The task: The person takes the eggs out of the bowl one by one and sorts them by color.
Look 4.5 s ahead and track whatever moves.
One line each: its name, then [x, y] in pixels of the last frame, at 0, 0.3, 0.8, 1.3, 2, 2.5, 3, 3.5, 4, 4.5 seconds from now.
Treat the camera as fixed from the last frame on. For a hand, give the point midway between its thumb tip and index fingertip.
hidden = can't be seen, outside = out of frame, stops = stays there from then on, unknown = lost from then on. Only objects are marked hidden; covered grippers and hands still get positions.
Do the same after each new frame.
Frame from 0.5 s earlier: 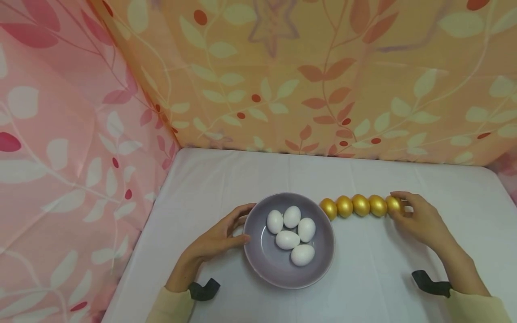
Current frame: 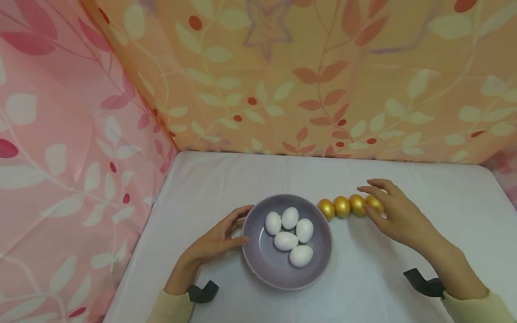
white egg: [301, 256] [301, 256] [301, 256] [295, 263] [295, 261] [315, 235] [346, 235] [345, 249] [345, 249] hidden
right hand: [361, 202] [331, 212] [295, 250] [294, 267] [295, 266] [313, 240] [343, 237] [344, 249] [342, 247] [330, 232]

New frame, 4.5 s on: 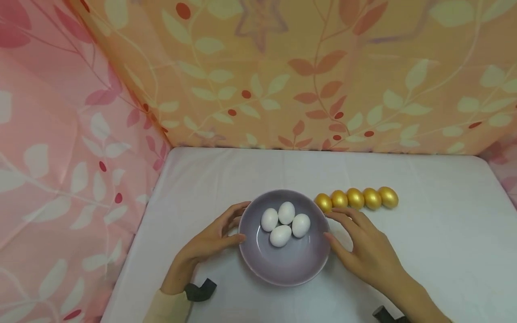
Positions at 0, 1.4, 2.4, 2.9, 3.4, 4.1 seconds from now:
white egg: [301, 225] [302, 241] [318, 223] [337, 224] [353, 225] [356, 235]
right hand: [327, 228] [305, 248] [317, 225] [337, 224] [350, 225] [354, 234]

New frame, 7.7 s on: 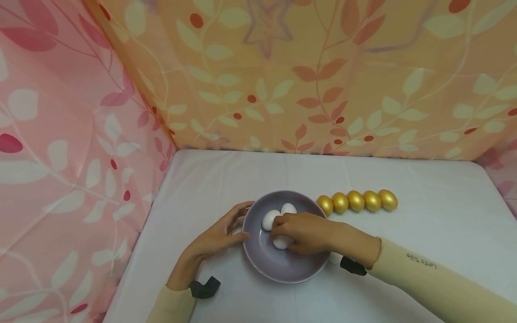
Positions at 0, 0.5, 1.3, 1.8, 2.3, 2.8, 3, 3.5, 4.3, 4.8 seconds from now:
white egg: [282, 240] [278, 245] [283, 240] [295, 232] [319, 218] [346, 219] [359, 222] [367, 232] [363, 236] [364, 236]
right hand: [281, 245] [280, 249] [277, 246] [293, 235] [317, 220] [347, 221] [359, 222] [364, 229] [359, 234] [364, 227]

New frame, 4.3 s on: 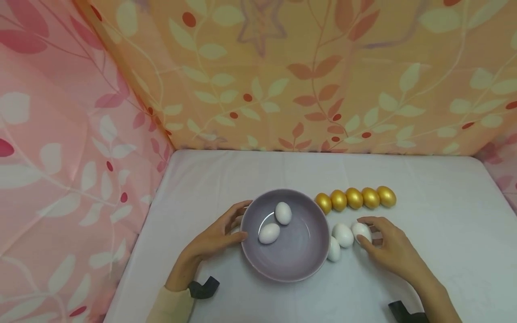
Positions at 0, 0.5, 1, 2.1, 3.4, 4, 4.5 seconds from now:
white egg: [283, 213] [283, 213] [283, 213] [283, 213] [272, 224] stops
right hand: [358, 231] [363, 225] [366, 223] [295, 209] [270, 228] stops

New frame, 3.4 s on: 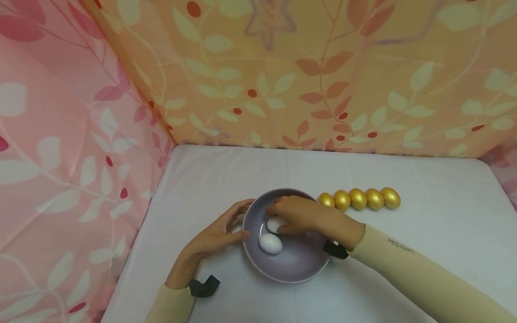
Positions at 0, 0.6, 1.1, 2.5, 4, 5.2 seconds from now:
white egg: [276, 224] [277, 225] [275, 225] [330, 211] [389, 230] hidden
right hand: [272, 227] [275, 229] [275, 230] [329, 213] [386, 229] [363, 223]

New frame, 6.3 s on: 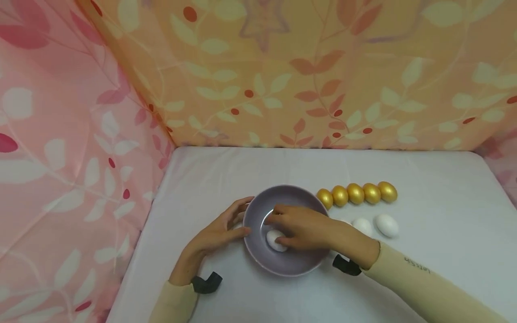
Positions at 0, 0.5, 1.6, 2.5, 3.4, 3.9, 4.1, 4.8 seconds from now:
white egg: [276, 240] [274, 238] [288, 225] [323, 209] [373, 216] [396, 219] [406, 221] [401, 228]
right hand: [271, 235] [272, 242] [286, 229] [322, 212] [373, 218] [396, 220] [405, 220] [399, 227]

